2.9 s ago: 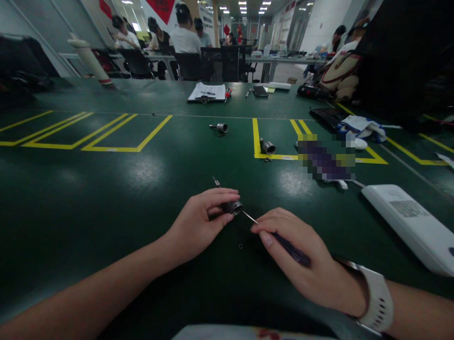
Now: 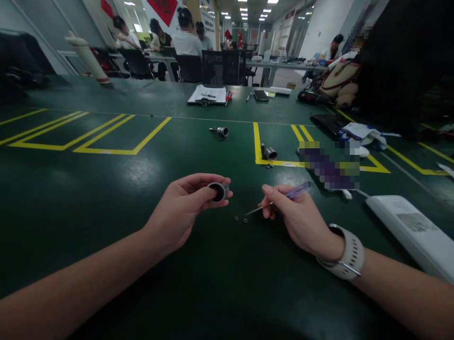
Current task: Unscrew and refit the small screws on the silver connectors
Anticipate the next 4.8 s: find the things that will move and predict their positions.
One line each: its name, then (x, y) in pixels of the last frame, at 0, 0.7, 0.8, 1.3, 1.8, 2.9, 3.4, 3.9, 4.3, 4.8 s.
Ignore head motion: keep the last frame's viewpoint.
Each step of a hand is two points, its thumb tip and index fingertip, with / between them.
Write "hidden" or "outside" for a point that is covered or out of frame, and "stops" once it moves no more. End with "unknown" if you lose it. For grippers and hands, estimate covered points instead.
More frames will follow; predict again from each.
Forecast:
silver connector: (217, 192) (226, 202) (225, 201) (229, 209) (228, 210) (224, 201) (226, 206) (229, 214) (227, 213) (228, 211)
purple-handled screwdriver: (282, 197) (276, 249) (276, 253) (275, 268) (275, 282) (265, 253) (271, 268) (269, 272) (270, 274) (270, 267)
small ring-shaped screw: (236, 218) (236, 218) (236, 218) hidden hidden (235, 215) (229, 208) hidden hidden hidden
small ring-shaped screw: (245, 220) (243, 214) (244, 212) (231, 211) hidden hidden hidden hidden hidden hidden
left hand: (225, 188)/(228, 180) (230, 204)/(231, 187) (230, 203)/(230, 187) (234, 215)/(235, 196) (233, 213)/(235, 201) (229, 203)/(229, 187) (232, 209)/(232, 192) (235, 215)/(239, 202) (233, 213)/(237, 199) (235, 212)/(234, 196)
right hand: (265, 187)/(262, 205) (252, 232)/(256, 247) (254, 236)/(252, 246) (246, 249)/(241, 250) (242, 255)/(242, 259) (244, 237)/(243, 246) (244, 247)/(239, 246) (241, 245)/(239, 246) (242, 251)/(237, 252) (243, 246)/(236, 247)

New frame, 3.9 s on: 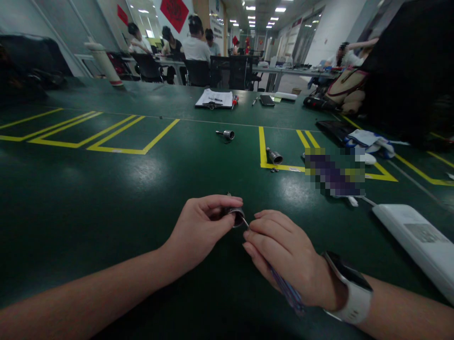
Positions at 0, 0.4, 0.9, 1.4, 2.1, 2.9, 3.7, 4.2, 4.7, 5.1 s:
silver connector: (235, 215) (234, 214) (235, 212) (232, 209) (235, 214) (239, 215) (233, 201) (235, 204) (234, 210) (233, 210)
purple-handled screwdriver: (275, 274) (276, 276) (275, 269) (282, 228) (281, 224) (288, 223) (280, 231) (280, 266) (274, 271) (272, 269)
small ring-shaped screw: hidden hidden hidden hidden hidden hidden (244, 221) (238, 206) hidden hidden
left hand: (241, 216)/(245, 203) (239, 214)/(243, 201) (241, 213)/(241, 198) (236, 210)/(238, 194) (238, 220)/(245, 202) (233, 224)/(254, 210) (238, 210)/(240, 188) (239, 211)/(240, 191) (240, 213)/(240, 200) (239, 211)/(240, 199)
right hand: (247, 246)/(244, 247) (248, 251)/(242, 252) (249, 246)/(242, 248) (257, 221)/(245, 226) (255, 217)/(249, 230) (261, 216)/(258, 233) (257, 221)/(256, 240) (256, 246)/(244, 245) (249, 250)/(241, 251) (248, 245)/(241, 247)

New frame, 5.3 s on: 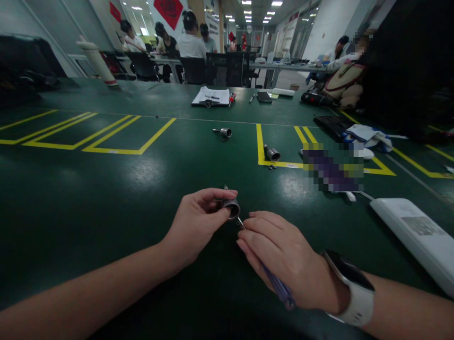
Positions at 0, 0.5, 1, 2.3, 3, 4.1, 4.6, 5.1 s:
silver connector: (231, 208) (225, 198) (225, 198) (235, 206) stops
purple-handled screwdriver: (267, 270) (281, 213) (277, 222) (275, 267) (285, 224) (285, 237) (278, 257) (277, 261)
left hand: (237, 211)/(238, 198) (229, 200)/(230, 185) (229, 201)/(230, 185) (238, 211)/(236, 196) (237, 215)/(237, 198) (236, 208)/(232, 197) (234, 208)/(232, 202) (234, 208)/(234, 204)
right hand: (243, 246)/(240, 250) (260, 202)/(259, 223) (252, 213)/(252, 235) (249, 245)/(240, 248) (258, 214)/(248, 229) (259, 228)/(245, 227) (249, 243)/(239, 241) (250, 244)/(238, 243)

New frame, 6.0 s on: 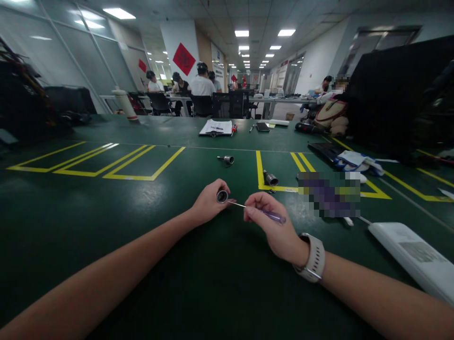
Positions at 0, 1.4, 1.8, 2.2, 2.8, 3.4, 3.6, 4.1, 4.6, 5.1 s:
silver connector: (222, 196) (220, 203) (221, 201) (220, 202) (222, 203) (221, 201) (223, 203) (226, 208) stops
purple-handled screwdriver: (262, 212) (250, 211) (253, 214) (248, 210) (249, 213) (249, 210) (251, 210) (259, 214) (251, 224) (259, 218)
left hand: (235, 201)/(228, 195) (234, 203)/(224, 207) (231, 201)/(224, 204) (235, 204)/(225, 207) (233, 202)/(225, 206) (232, 202)/(225, 205) (233, 203)/(227, 206) (234, 209)/(229, 211) stops
right hand: (247, 208)/(244, 207) (244, 209)/(237, 212) (244, 210)/(237, 213) (246, 209)/(239, 211) (245, 209)/(238, 213) (248, 207)/(241, 211) (251, 204)/(244, 211) (249, 207)/(242, 219) (238, 219)/(234, 229) (246, 211)/(241, 223)

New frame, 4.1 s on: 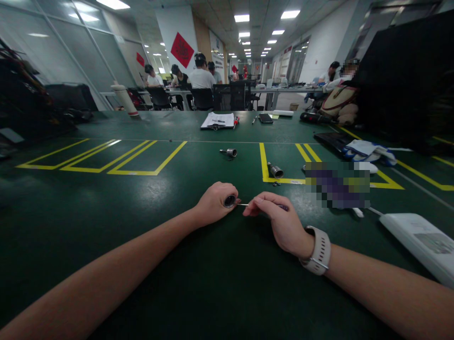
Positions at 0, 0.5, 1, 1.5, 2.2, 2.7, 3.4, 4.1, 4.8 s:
purple-handled screwdriver: (265, 206) (257, 215) (265, 210) (269, 210) (260, 203) (262, 216) (261, 216) (263, 211) (263, 203)
right hand: (254, 199)/(247, 211) (244, 211)/(239, 221) (251, 203)/(246, 215) (254, 202)/(251, 218) (256, 194)/(248, 203) (248, 212)/(244, 223) (249, 209)/(244, 219) (251, 204)/(243, 213) (257, 196)/(250, 207)

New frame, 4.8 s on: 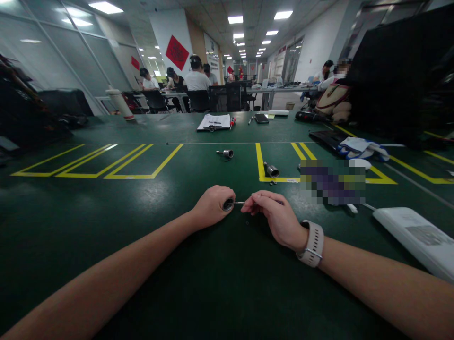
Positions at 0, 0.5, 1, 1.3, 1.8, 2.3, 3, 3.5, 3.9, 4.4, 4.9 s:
purple-handled screwdriver: (258, 203) (265, 205) (258, 211) (257, 210) (257, 202) (260, 205) (264, 202) (268, 203) (266, 203) (266, 203) (274, 197)
left hand: (231, 204)/(231, 206) (233, 202)/(232, 204) (234, 203)/(230, 204) (236, 203)/(229, 205) (232, 204)/(232, 206) (231, 205)/(231, 207) (235, 205)/(232, 206) (236, 206)/(232, 206) (236, 211)/(236, 211) (243, 226)/(242, 207) (244, 227)/(246, 205)
right hand: (252, 196)/(246, 207) (256, 196)/(256, 213) (245, 206)/(241, 218) (246, 205)/(238, 216) (251, 193)/(244, 207) (248, 198)/(242, 212) (256, 194)/(254, 208) (258, 191)/(261, 208) (256, 192)/(258, 208) (254, 194)/(256, 208) (269, 184)/(269, 199)

